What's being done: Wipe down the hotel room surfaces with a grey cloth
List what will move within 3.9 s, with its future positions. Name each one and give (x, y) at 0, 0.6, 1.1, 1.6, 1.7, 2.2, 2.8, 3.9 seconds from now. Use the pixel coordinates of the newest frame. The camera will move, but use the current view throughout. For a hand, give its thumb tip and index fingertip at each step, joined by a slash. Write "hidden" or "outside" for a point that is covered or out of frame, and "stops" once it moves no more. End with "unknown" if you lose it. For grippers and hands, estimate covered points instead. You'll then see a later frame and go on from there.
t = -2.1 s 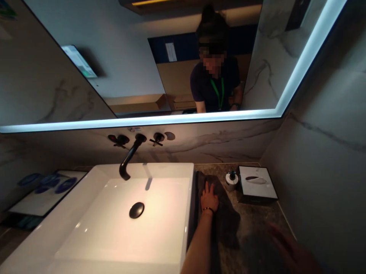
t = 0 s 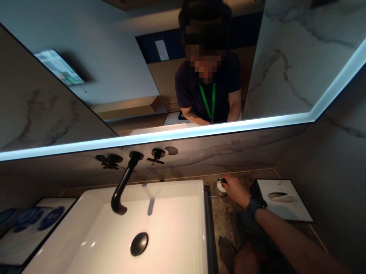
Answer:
grey cloth: (239, 244) (252, 211) (261, 179) (274, 172) (255, 172) (242, 193) (227, 201) (231, 200)
black tissue box with white top: (283, 200) (277, 196) (278, 202) (275, 199) (276, 197) (273, 197) (269, 189) (269, 193)
left hand: (260, 265)/(263, 251) (244, 220)/(250, 206) (283, 182)/(289, 182) (265, 165)/(275, 163) (266, 169)/(275, 169) (241, 207)/(243, 197) (227, 206)/(216, 190) (227, 186)/(229, 189)
right hand: (225, 184)/(222, 183) (282, 198)/(279, 190) (287, 201)/(284, 199) (283, 204)/(283, 197) (284, 204)/(283, 198) (284, 202)/(283, 198) (276, 192)/(276, 192) (279, 192)/(277, 194)

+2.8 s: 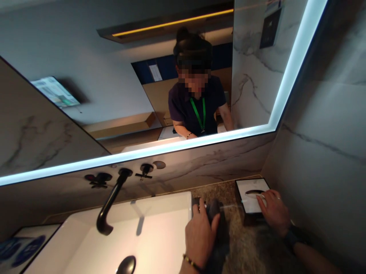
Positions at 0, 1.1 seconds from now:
left hand: (212, 216)/(202, 202) (211, 196)/(214, 199)

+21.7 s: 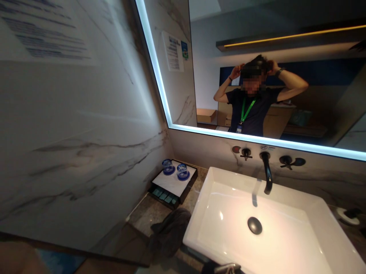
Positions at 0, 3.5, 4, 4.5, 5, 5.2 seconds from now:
grey cloth: (170, 231) (142, 236) (160, 182) (150, 173) (148, 188) (135, 164)
black and white amenity tray with two glasses: (174, 181) (174, 181) (174, 181) (172, 182) (172, 191) (171, 193)

